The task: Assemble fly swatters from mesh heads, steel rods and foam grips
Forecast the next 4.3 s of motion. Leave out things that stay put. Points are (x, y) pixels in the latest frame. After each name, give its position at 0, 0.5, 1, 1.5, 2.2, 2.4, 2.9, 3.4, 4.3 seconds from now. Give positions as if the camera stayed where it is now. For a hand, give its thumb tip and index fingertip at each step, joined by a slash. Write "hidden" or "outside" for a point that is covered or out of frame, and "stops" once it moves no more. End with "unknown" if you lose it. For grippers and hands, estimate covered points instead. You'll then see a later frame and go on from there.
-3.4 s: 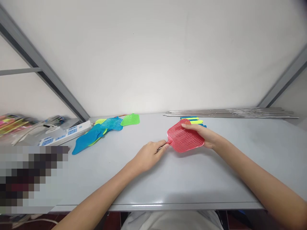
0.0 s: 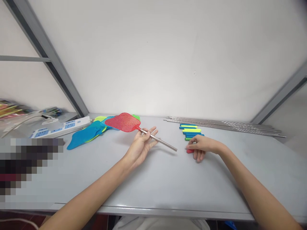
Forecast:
red mesh swatter head: (123, 122) (128, 122) (124, 115) (105, 126) (106, 125) (106, 124) (101, 119) (115, 119) (125, 119)
steel rod: (159, 141) (163, 142) (159, 140) (146, 128) (147, 129) (147, 129) (147, 130) (152, 135) (147, 145)
red foam grip: (191, 151) (189, 154) (174, 146) (176, 140) (177, 136) (177, 136) (176, 136) (174, 147) (161, 164)
left hand: (152, 133)/(148, 132) (152, 132)/(151, 131) (151, 131)/(151, 130) (133, 124)/(133, 125) (134, 124)/(134, 126) (134, 124)/(135, 125) (135, 124)/(136, 125) (145, 127)/(146, 129) (132, 121)/(139, 129)
right hand: (188, 147)/(190, 152) (186, 149)/(188, 154) (185, 152)/(179, 152) (185, 141)/(180, 139) (185, 139)/(180, 137) (186, 139)/(180, 137) (187, 138)/(181, 136) (178, 146)/(172, 150) (162, 161)/(159, 169)

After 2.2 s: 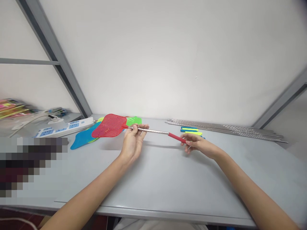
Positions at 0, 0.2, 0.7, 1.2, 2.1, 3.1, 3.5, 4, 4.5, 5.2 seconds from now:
red mesh swatter head: (110, 126) (110, 125) (106, 120) (120, 121) (128, 121) (132, 130) (133, 131) (135, 126) (141, 117) (144, 145)
steel rod: (149, 130) (150, 131) (149, 131) (154, 137) (149, 146) (153, 151) (155, 152) (155, 147) (168, 139) (173, 150)
red foam grip: (178, 139) (178, 139) (178, 139) (175, 149) (163, 166) (167, 166) (168, 166) (167, 164) (182, 151) (186, 153)
left hand: (137, 126)/(137, 127) (137, 126)/(138, 127) (138, 125)/(139, 126) (148, 129)/(149, 131) (135, 122)/(141, 131) (147, 135)/(152, 141) (147, 136)/(153, 144) (149, 132)/(155, 140) (114, 113)/(138, 111) (146, 141)/(149, 141)
right hand: (187, 141)/(181, 139) (187, 142)/(182, 139) (188, 141)/(182, 139) (180, 148)/(174, 153) (164, 163)/(160, 171) (167, 162)/(167, 171) (168, 161)/(170, 172) (167, 158)/(169, 168) (179, 146)/(181, 156) (186, 153)/(186, 162)

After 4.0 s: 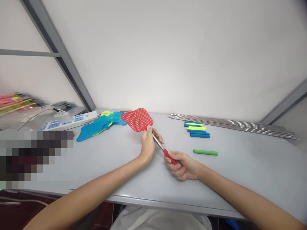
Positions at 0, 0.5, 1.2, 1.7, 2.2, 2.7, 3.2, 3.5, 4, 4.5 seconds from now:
red mesh swatter head: (137, 119) (144, 110) (147, 139) (148, 143) (149, 145) (150, 147) (152, 147) (152, 144) (135, 156) (116, 179)
steel rod: (158, 141) (171, 133) (176, 145) (176, 148) (177, 150) (179, 152) (181, 150) (178, 150) (172, 162) (161, 198)
red foam grip: (170, 157) (186, 145) (190, 148) (189, 150) (190, 152) (196, 155) (199, 154) (197, 154) (186, 163) (182, 176)
left hand: (152, 126)/(158, 134) (116, 105)/(140, 104) (149, 134)/(152, 135) (149, 140)/(152, 140) (151, 142)/(153, 141) (153, 144)/(154, 143) (154, 143)/(157, 143) (153, 139)/(151, 133) (167, 166)/(163, 169) (146, 200)/(151, 207)
right hand: (169, 152)/(171, 162) (182, 141)/(184, 150) (189, 147)/(188, 156) (189, 150)/(190, 158) (189, 152)/(191, 160) (189, 154)/(194, 161) (191, 152)/(196, 161) (189, 151)/(190, 161) (185, 168)/(183, 173) unknown

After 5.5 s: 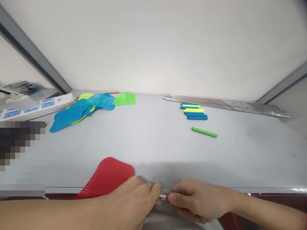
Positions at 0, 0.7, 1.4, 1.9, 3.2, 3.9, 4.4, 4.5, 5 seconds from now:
red mesh swatter head: (107, 178) (116, 161) (109, 153) (111, 155) (116, 148) (118, 150) stops
steel rod: (162, 197) (172, 183) (164, 158) (161, 159) (159, 147) (162, 147) (162, 149) (163, 150) (164, 151)
red foam grip: (169, 199) (180, 189) (177, 159) (178, 161) (172, 147) (173, 147) (173, 149) (173, 149) (173, 151)
left hand: (140, 206)/(150, 209) (157, 186)/(160, 188) (160, 161)/(157, 161) (159, 164)/(155, 164) (162, 149)/(155, 153) (160, 149)/(154, 155) (161, 152)/(154, 155) (161, 153)/(155, 156) (163, 153)/(158, 156)
right hand: (174, 197)/(188, 217) (180, 183)/(185, 202) (185, 159)/(184, 168) (181, 162)/(182, 171) (177, 146)/(175, 155) (179, 146)/(177, 155) (178, 148)/(177, 157) (178, 149)/(177, 157) (179, 150)/(180, 159)

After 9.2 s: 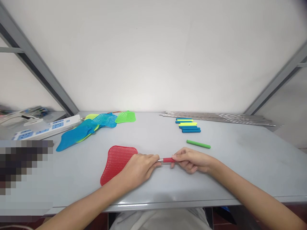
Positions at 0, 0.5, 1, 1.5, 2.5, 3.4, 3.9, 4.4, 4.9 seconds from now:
left hand: (160, 163)/(154, 167) (159, 163)/(154, 167) (160, 163)/(154, 167) (160, 163)/(154, 168) (160, 164)/(154, 168) (160, 163)/(154, 167) (160, 163)/(155, 168) (160, 163)/(154, 168) (160, 162)/(162, 158)

